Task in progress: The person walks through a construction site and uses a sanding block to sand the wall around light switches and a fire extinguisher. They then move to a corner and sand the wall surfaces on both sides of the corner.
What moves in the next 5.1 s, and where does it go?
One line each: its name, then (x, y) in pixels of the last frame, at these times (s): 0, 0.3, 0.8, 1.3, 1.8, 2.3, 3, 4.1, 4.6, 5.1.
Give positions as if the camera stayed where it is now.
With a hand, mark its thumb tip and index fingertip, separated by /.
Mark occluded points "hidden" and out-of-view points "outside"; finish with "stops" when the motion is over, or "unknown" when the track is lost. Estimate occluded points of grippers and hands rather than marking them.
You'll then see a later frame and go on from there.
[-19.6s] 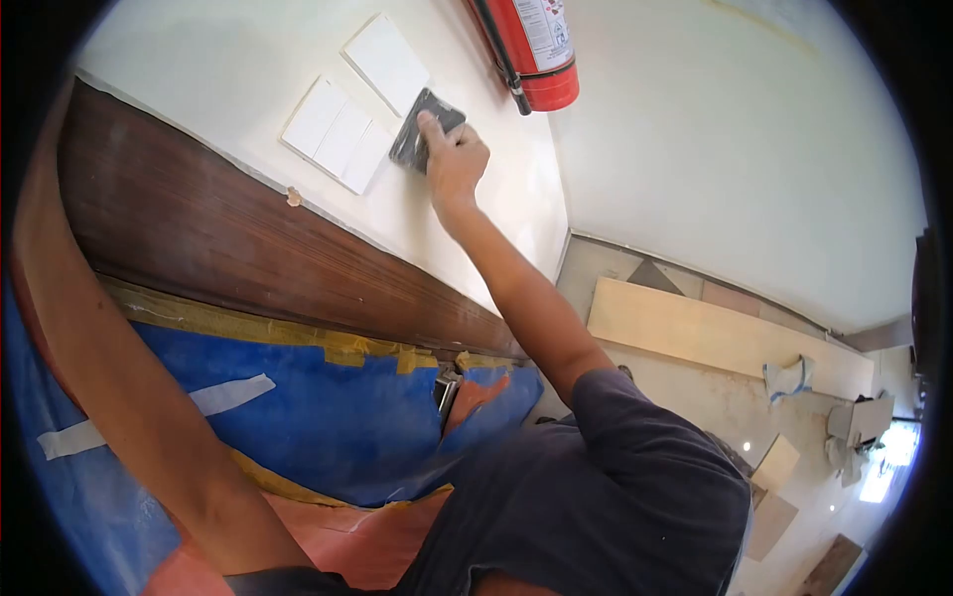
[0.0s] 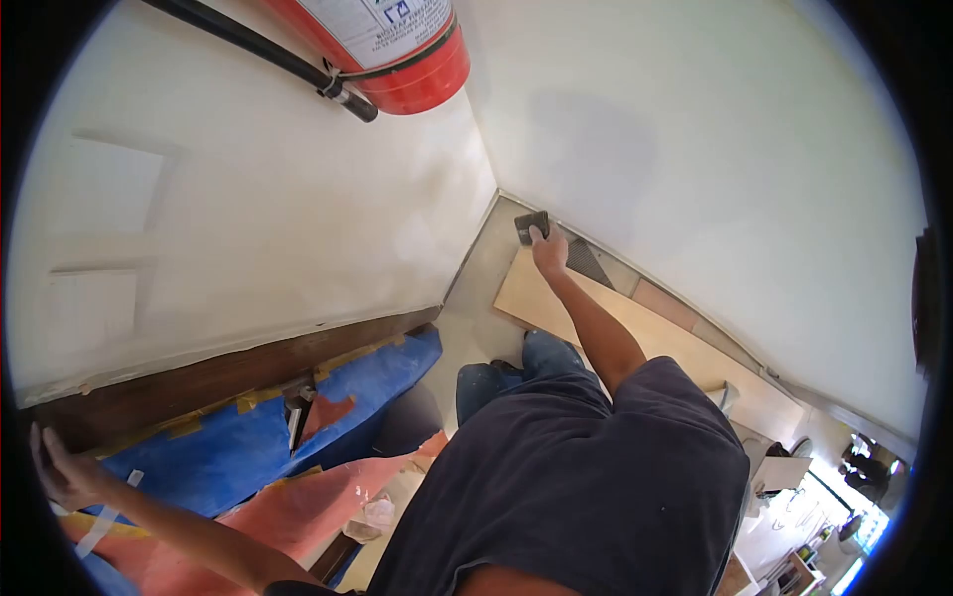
dark gray sanding block: (532, 226) (475, 166) (420, 195) (458, 181) (475, 168) (484, 173) (485, 179) (494, 189) (493, 183) (477, 217)
right hand: (531, 228)/(542, 219) (477, 174)/(489, 159) (407, 208)/(420, 191) (451, 189)/(466, 173) (475, 176)/(482, 165) (484, 181)/(487, 172) (484, 186)/(489, 176) (489, 191)/(495, 183) (489, 186)/(494, 177) (472, 217)/(479, 210)

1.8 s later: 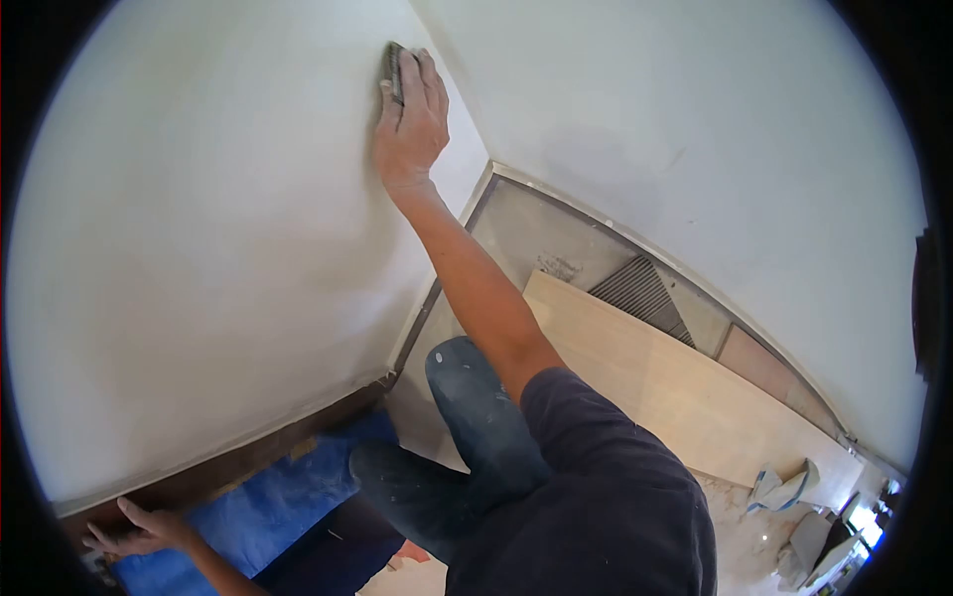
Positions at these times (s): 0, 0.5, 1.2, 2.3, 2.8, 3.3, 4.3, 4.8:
dark gray sanding block: (398, 73) (439, 102) (449, 125) (480, 155) (474, 139) (449, 214) (481, 185) (486, 207)
left hand: (112, 494)/(86, 515) (117, 496)/(96, 502) (122, 503)/(110, 499) (115, 500)/(94, 518) (119, 507)/(109, 504) (114, 497)/(91, 515) (126, 516)/(115, 508) (126, 508)/(117, 506)
right hand: (400, 92)/(418, 64) (439, 121)/(447, 99) (449, 141)/(460, 118) (469, 160)/(481, 145) (464, 146)/(476, 127) (438, 214)/(454, 200) (477, 183)/(487, 183) (464, 217)/(478, 204)

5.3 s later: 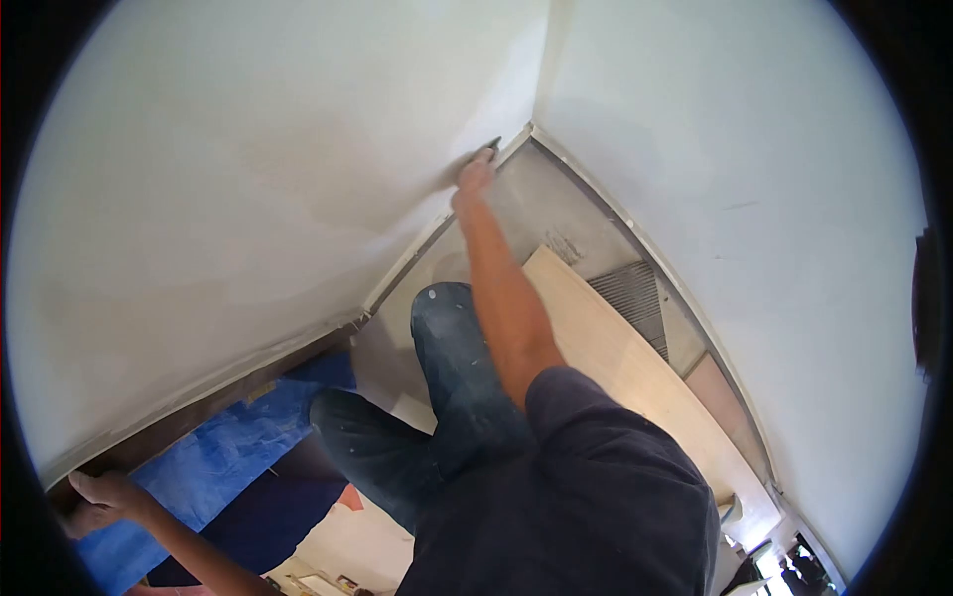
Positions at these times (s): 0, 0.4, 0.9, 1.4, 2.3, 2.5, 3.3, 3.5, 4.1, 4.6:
dark gray sanding block: (490, 149) (494, 144) (469, 117) (460, 103) (511, 43) (516, 96) (492, 82) (478, 116) (475, 163) (493, 147)
right hand: (451, 161)/(468, 151) (481, 146)/(483, 143) (452, 124)/(485, 115) (455, 108)/(488, 94) (489, 50)/(525, 28) (505, 103)/(532, 90) (464, 94)/(506, 72) (448, 129)/(484, 101) (465, 161)/(476, 156) (483, 144)/(480, 135)

